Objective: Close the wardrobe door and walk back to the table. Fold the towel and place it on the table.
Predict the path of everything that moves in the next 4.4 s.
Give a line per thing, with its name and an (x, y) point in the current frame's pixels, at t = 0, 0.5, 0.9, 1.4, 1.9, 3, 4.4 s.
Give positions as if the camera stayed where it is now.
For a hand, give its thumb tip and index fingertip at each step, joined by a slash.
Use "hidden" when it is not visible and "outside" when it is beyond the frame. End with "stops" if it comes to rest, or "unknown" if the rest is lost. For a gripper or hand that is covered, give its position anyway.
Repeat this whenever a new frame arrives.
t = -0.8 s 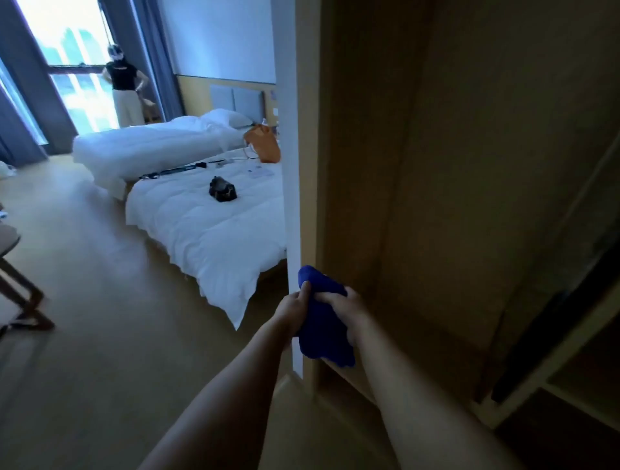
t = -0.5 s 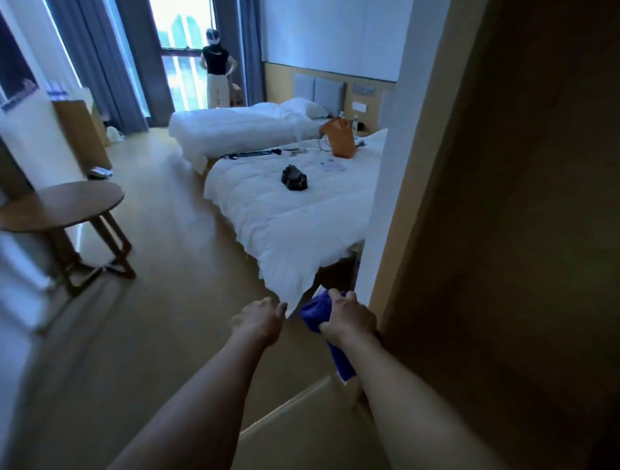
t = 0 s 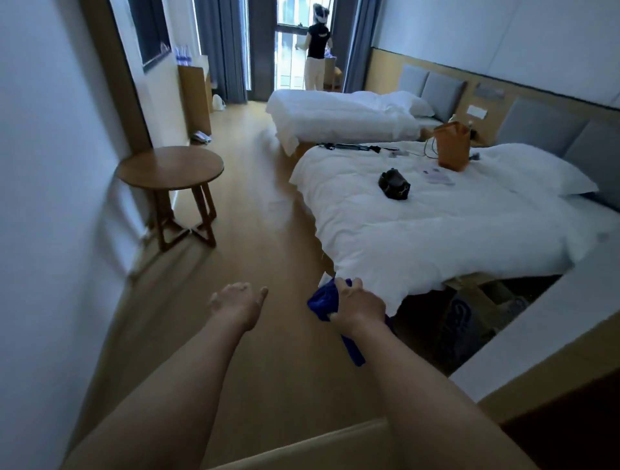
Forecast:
blue towel: (332, 306) (295, 234) (293, 182) (281, 152) (264, 135) (213, 111) (170, 153)
left hand: (264, 286)/(247, 290) (242, 224)/(227, 232) (255, 176)/(241, 182) (255, 145)/(244, 151) (242, 132)/(234, 139) (204, 110)/(196, 116) (170, 156)/(163, 158)
right hand: (328, 310)/(337, 278) (293, 236)/(295, 215) (293, 184)/(293, 168) (280, 154)/(280, 142) (264, 136)/(263, 127) (215, 112)/(205, 103) (175, 152)/(159, 149)

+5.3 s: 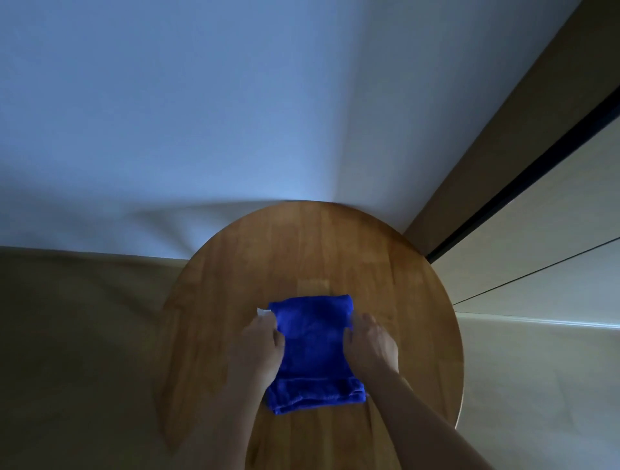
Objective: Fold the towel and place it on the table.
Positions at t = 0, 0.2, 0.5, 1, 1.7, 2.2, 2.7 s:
blue towel: (313, 353) (313, 352) (317, 354) (320, 338) (313, 332) stops
left hand: (279, 323)/(279, 330) (288, 310)/(282, 281) (291, 337)/(282, 336) (287, 306)/(278, 308) (277, 294)/(269, 287) (278, 305)/(263, 282) (312, 339)/(303, 300)
right hand: (346, 321)/(349, 321) (333, 342)/(368, 336) (348, 337)/(349, 320) (346, 308)/(383, 323) (356, 306)/(350, 313) (323, 334)/(337, 334) (330, 311)/(337, 286)

